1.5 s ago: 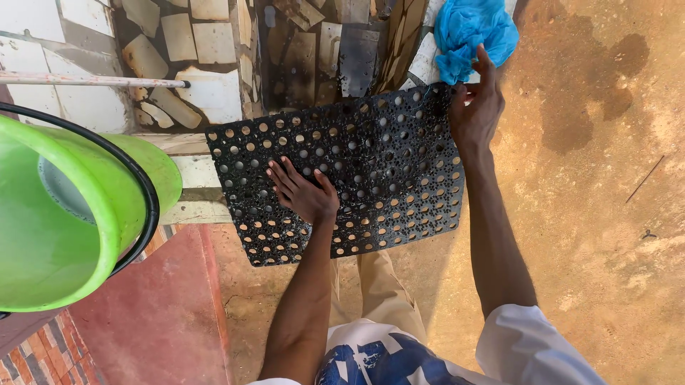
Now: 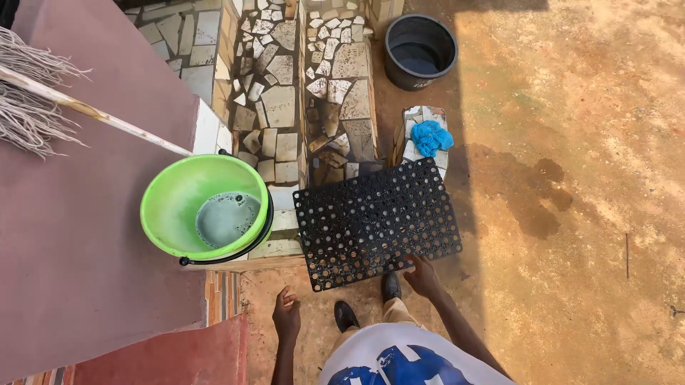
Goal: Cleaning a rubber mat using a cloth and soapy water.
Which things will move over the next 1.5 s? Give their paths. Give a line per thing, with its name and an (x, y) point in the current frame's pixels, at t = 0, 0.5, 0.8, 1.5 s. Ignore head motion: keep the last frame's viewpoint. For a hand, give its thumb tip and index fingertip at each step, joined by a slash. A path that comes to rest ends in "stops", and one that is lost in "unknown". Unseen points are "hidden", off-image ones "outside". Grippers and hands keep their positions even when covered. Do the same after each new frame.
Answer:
black perforated rubber mat: (377, 224) (374, 232) (370, 228) (386, 213)
left hand: (298, 301)/(288, 287) (257, 317)/(249, 308) (281, 283)/(274, 275) (357, 238)/(346, 222)
right hand: (406, 275)/(408, 258) (403, 283)/(404, 264) (407, 281)/(416, 263) (433, 265)/(439, 258)

